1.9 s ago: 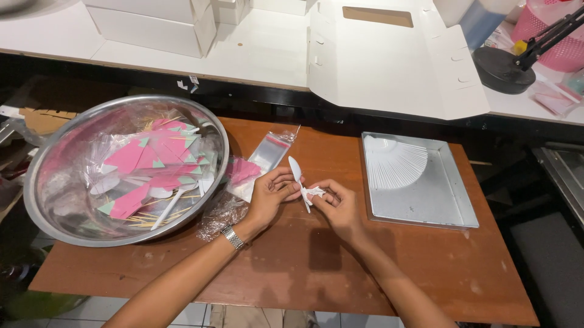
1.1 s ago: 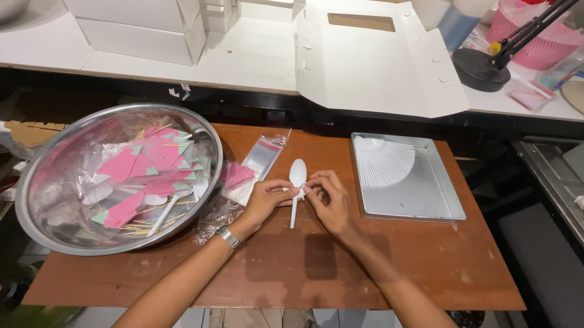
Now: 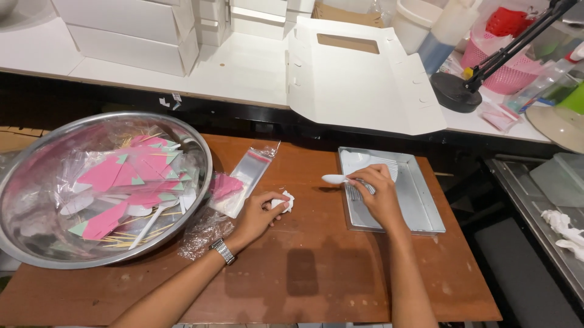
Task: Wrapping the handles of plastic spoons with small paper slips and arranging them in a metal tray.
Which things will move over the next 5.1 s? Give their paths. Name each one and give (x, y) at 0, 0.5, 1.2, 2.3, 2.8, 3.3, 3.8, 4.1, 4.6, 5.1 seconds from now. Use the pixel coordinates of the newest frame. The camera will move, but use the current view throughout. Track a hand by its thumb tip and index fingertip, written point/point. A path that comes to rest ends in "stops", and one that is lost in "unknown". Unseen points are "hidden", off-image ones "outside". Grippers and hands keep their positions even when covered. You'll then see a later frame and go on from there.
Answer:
white plastic spoon: (347, 179) (381, 156) (377, 154) (373, 156) hidden hidden hidden hidden hidden hidden
crumpled white tissue paper: (284, 202) (282, 202) (283, 202) (284, 202) (290, 203) (299, 211) (302, 210) (303, 211) (313, 216) (310, 221)
left hand: (284, 206)/(287, 202) (283, 207)/(286, 202) (283, 206)/(286, 203) (284, 206)/(287, 203) (288, 206)/(285, 201) (298, 215)/(293, 206) (295, 210)/(299, 206) (295, 211)/(293, 205) (300, 226)/(300, 224) (282, 250)/(290, 242)
right hand: (350, 181)/(346, 179) (388, 159)/(385, 156) (382, 153)/(380, 152) (379, 159)/(373, 155) (322, 187)/(316, 181) (293, 217)/(291, 203) (305, 210)/(297, 205) (305, 208)/(297, 208) (303, 213)/(305, 216) (300, 219)/(304, 223)

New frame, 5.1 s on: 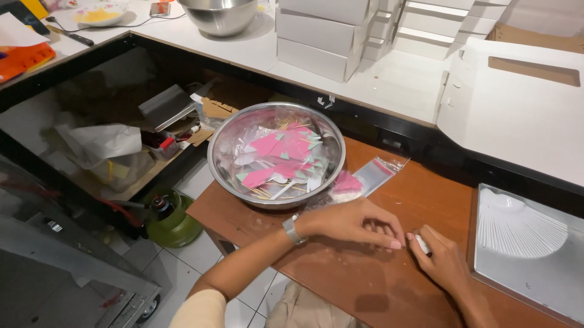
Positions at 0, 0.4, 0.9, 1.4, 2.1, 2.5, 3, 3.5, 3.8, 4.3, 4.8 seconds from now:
crumpled white tissue paper: (422, 244) (424, 243) (420, 241) (420, 239) (419, 223) (434, 213) (404, 220) (406, 227) (411, 226) (449, 211) (408, 225)
white plastic spoon: hidden hidden hidden hidden (388, 225) (386, 214) (398, 220) (397, 227) (399, 227) (399, 215) (399, 212)
left hand: (395, 248)/(403, 246) (292, 181)/(291, 189) (282, 176)/(286, 170) (276, 173)/(277, 167) (395, 229)/(410, 215) (393, 216)/(384, 229) (393, 224)/(381, 237) (390, 237)/(381, 246) (391, 235)/(385, 242) (395, 217)/(401, 220) (393, 215)/(399, 224)
right hand: (410, 238)/(413, 244) (412, 237)/(417, 245) (407, 235)/(409, 239) (409, 231)/(417, 241) (426, 227)/(414, 213) (435, 218)/(436, 204) (402, 225)/(402, 222) (404, 225)/(405, 227) (406, 224)/(409, 223) (450, 213)/(451, 205) (410, 226)/(410, 218)

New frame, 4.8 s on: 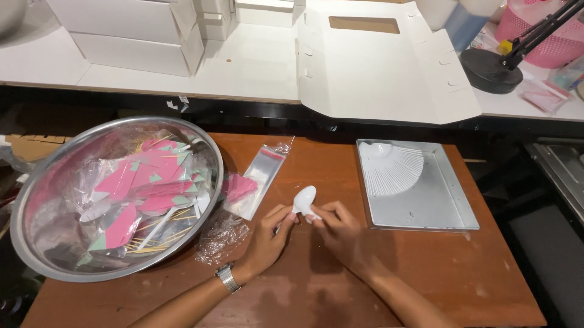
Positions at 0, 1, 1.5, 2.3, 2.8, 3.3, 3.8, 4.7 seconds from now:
crumpled white tissue paper: (311, 214) (319, 200) (310, 227) (305, 238) (302, 221) (291, 207) stops
white plastic spoon: (298, 207) (304, 208) (299, 214) (317, 214) (332, 197) (411, 166) (383, 165) (365, 157)
left hand: (293, 214)/(303, 219) (298, 215)/(307, 211) (302, 215)/(312, 213) (308, 225)/(314, 233) (299, 216)/(305, 213) (285, 200)/(291, 200) stops
right hand: (313, 215)/(311, 207) (319, 203)/(312, 200) (306, 221)/(310, 214) (317, 210)/(310, 205) (340, 188)/(329, 191) (413, 164)/(414, 157) (384, 165)/(384, 162) (365, 155)/(368, 157)

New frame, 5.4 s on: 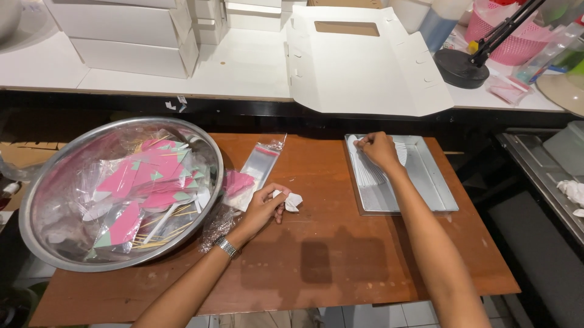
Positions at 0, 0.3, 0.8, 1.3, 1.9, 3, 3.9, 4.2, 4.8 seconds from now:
crumpled white tissue paper: (291, 201) (291, 202) (292, 204) (290, 204) (289, 204) (290, 203) (296, 212) stops
white plastic spoon: (357, 150) (359, 149) (407, 160) (407, 166) (388, 193) (385, 200) stops
left hand: (287, 193)/(290, 193) (287, 195)/(291, 193) (286, 197)/(292, 196) (284, 197)/(290, 196) (283, 198)/(291, 196) (288, 199)/(290, 188) (299, 205)/(289, 213) (296, 203)/(290, 207) (298, 217)/(298, 211)
right hand: (356, 144)/(358, 147) (360, 140)/(360, 143) (418, 145)/(413, 145) (404, 158)/(408, 144) (386, 202)/(375, 185) (385, 201)/(380, 195) (380, 170)/(380, 174) (304, 223)/(298, 203) (307, 208)/(302, 206)

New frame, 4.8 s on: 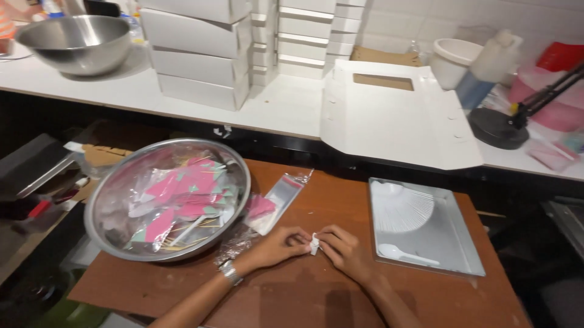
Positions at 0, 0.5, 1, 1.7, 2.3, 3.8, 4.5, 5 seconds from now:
crumpled white tissue paper: (314, 244) (325, 237) (323, 242) (337, 205) (327, 219) (347, 212) (329, 214) (329, 218)
white plastic spoon: (189, 230) hidden hidden (318, 222) (316, 228) (318, 225) stops
left hand: (311, 249)/(313, 243) (208, 234)/(214, 207) (159, 186)/(164, 188) (317, 222)/(320, 234) (312, 233)/(310, 241) (313, 224)/(318, 226) (312, 223)/(318, 221) (318, 221)/(321, 217)
right hand: (321, 241)/(316, 238) (332, 235)/(329, 231) (327, 241)/(325, 233) (334, 213)/(333, 210) (323, 217)/(321, 216) (354, 213)/(347, 205) (336, 214)/(334, 209) (323, 222)/(327, 213)

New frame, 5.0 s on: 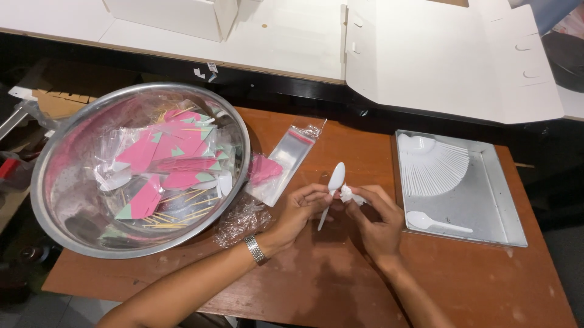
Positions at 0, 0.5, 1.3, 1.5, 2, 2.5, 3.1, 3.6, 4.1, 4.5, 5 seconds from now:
crumpled white tissue paper: (349, 195) (345, 211) (361, 199) (354, 206) (337, 200) (344, 205) (346, 211) (337, 216) stops
white plastic spoon: (331, 194) (331, 202) (333, 200) (341, 209) (341, 203) (439, 196) (436, 218) stops
left hand: (335, 196)/(338, 191) (334, 209)/(333, 199) (340, 200)/(340, 200) (343, 214)/(343, 211) (341, 203)/(347, 210) (334, 198)/(341, 209) (335, 203)/(340, 214) (336, 205)/(326, 214) stops
right hand: (343, 199)/(348, 189) (336, 210)/(337, 207) (354, 200)/(354, 197) (342, 203)/(337, 208) (343, 199)/(338, 200) (431, 203)/(435, 182) (436, 223)/(432, 212) (428, 218)/(425, 210) (436, 226)/(429, 216) (435, 226)/(430, 218) (429, 222)/(424, 219)

